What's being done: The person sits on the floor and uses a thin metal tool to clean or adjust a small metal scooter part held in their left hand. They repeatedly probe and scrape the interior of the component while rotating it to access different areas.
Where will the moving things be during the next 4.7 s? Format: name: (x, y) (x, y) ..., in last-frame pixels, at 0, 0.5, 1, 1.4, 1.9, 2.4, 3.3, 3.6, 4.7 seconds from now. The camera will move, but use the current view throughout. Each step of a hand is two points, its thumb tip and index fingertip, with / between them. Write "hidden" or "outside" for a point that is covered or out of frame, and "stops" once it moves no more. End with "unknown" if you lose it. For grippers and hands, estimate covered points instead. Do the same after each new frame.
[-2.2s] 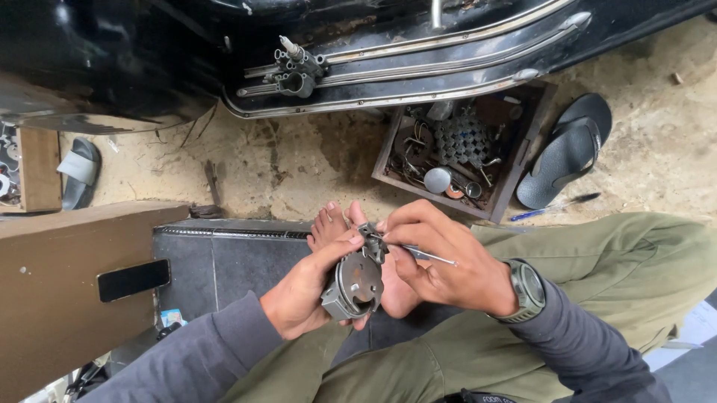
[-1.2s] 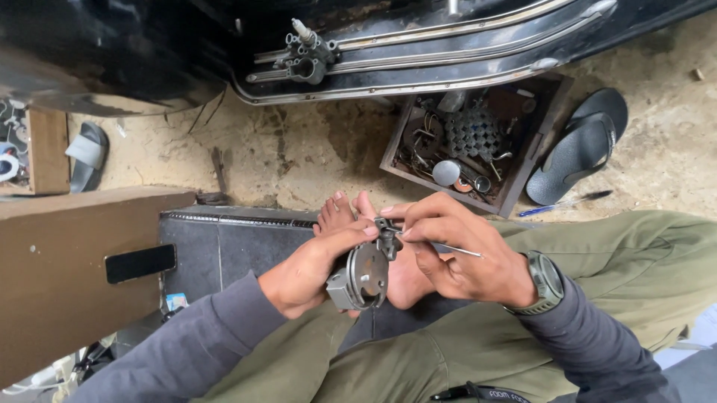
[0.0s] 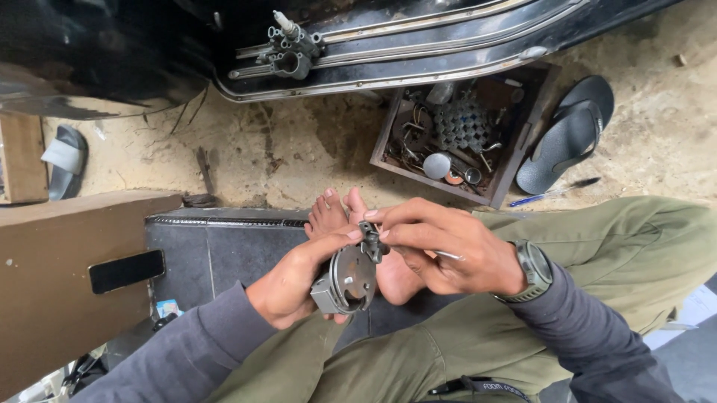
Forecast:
left hand: (361, 233)/(375, 249) (369, 230)/(399, 223) (366, 234)/(391, 232) (368, 229)/(380, 247) (368, 230)/(373, 190) (368, 235)/(381, 243) (369, 236)/(381, 266) (369, 238)/(375, 266) (368, 237)/(382, 256)

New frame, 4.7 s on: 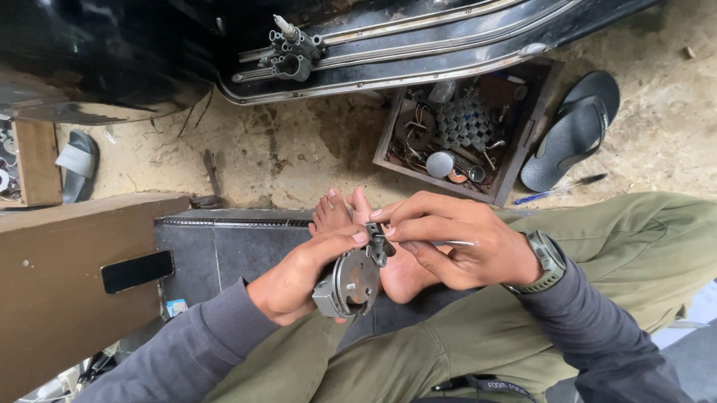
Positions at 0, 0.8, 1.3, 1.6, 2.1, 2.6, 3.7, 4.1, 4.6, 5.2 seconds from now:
grey metal scooter part with round plate: (353, 275) (352, 277) (353, 275) (352, 280) (354, 263) (355, 263) (367, 180) (389, 151) (362, 230) (380, 245)
thin metal rod tool: (432, 240) (433, 241) (427, 238) (428, 242) (485, 210) (475, 198) (475, 108) (493, 85) (455, 191) (463, 206)
left hand: (367, 237)/(382, 255) (368, 233)/(376, 280) (361, 236)/(387, 215) (366, 240)/(394, 216) (361, 226)/(370, 229) (354, 223)/(374, 197) (355, 140)/(388, 135) (371, 100)/(412, 96) (339, 193)/(383, 171) (362, 210)/(387, 193)
right hand: (410, 247)/(392, 238) (415, 250)/(389, 238) (411, 249)/(386, 238) (412, 250)/(387, 241) (459, 212)/(445, 204) (451, 201)/(438, 185) (452, 113)/(446, 105) (472, 88)/(466, 75) (426, 194)/(420, 178) (437, 209)/(432, 196)

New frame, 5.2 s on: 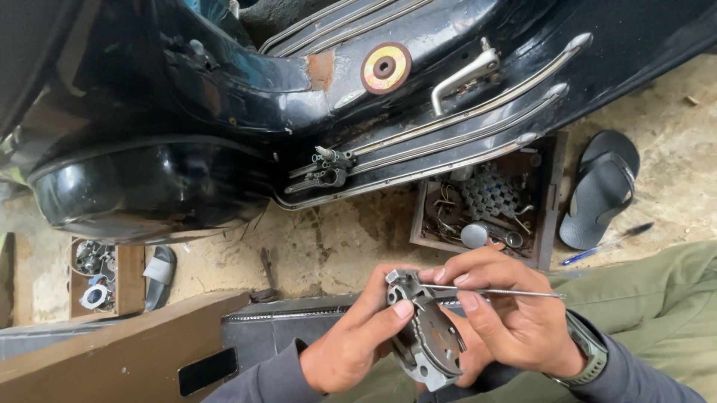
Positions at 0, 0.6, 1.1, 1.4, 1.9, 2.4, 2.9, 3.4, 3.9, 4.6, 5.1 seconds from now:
grey metal scooter part with round plate: (426, 331) (418, 318) (419, 318) (417, 320) (415, 324) stops
thin metal rod tool: (488, 291) (460, 296) (460, 300) (459, 305) (456, 308) (453, 310) (453, 312) (458, 311) stops
left hand: (405, 302)/(425, 282) (411, 295)/(408, 278) (411, 295)/(408, 284) stops
right hand: (468, 295)/(460, 286) (436, 299)/(438, 285) (437, 298)/(439, 290) (438, 302)/(438, 296) (438, 307)/(432, 298) (436, 308)/(430, 297) stops

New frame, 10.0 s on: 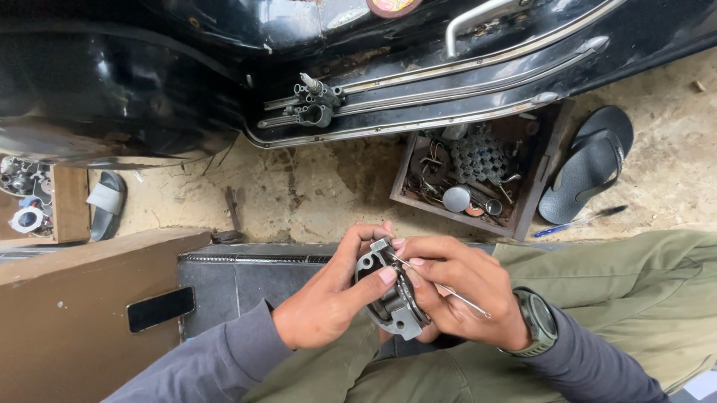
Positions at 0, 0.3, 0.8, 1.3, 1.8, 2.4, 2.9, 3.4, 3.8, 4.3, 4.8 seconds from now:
grey metal scooter part with round plate: (391, 291) (392, 289) (391, 290) (391, 288) (392, 290) (393, 303) (377, 303) (370, 305) (366, 297) (360, 298) (360, 294)
thin metal rod tool: (443, 287) (441, 281) (441, 276) (433, 272) (440, 271) (471, 282) (456, 259) (446, 264) (440, 273) stops
left hand: (389, 272)/(396, 239) (387, 269)/(393, 245) (387, 268)/(389, 242) (385, 267)/(387, 240) (387, 268)/(389, 243) (384, 279)/(407, 250) (377, 271)/(406, 249) (375, 264)/(407, 257) (372, 254)/(391, 318) (362, 254)/(375, 233) (362, 252)/(411, 284)
right hand: (416, 280)/(421, 270) (417, 273)/(426, 269) (414, 270)/(422, 268) (411, 267)/(421, 267) (420, 263)/(423, 266) (447, 276)/(446, 268) (434, 263)/(435, 251) (425, 272)/(423, 261) (420, 274)/(418, 267) stops

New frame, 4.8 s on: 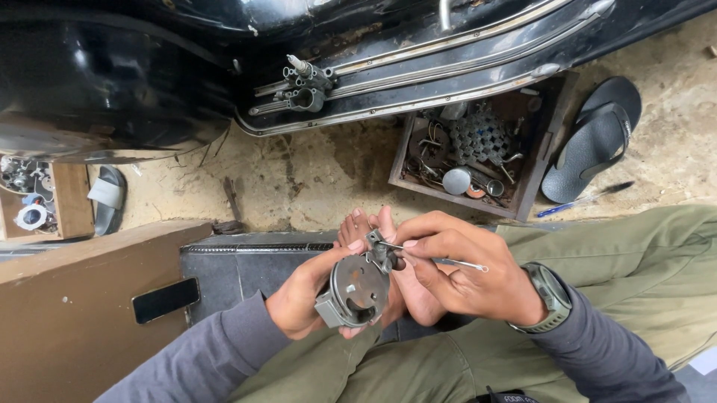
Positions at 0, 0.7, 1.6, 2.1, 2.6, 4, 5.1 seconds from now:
thin metal rod tool: (435, 256) (427, 256) (432, 260) (436, 265) (438, 266) (440, 272) (449, 247)
left hand: (357, 241)/(409, 271) (358, 240)/(405, 251) (364, 244)/(397, 213) (363, 250)/(397, 224) (364, 249)/(390, 219) (369, 252)/(400, 223) (361, 253)/(394, 221)
right hand: (416, 263)/(413, 253) (410, 260)/(406, 252) (412, 265)/(409, 258) (415, 269)/(410, 264) (414, 268)/(412, 262) (416, 273)/(410, 265) (429, 255)/(429, 246)

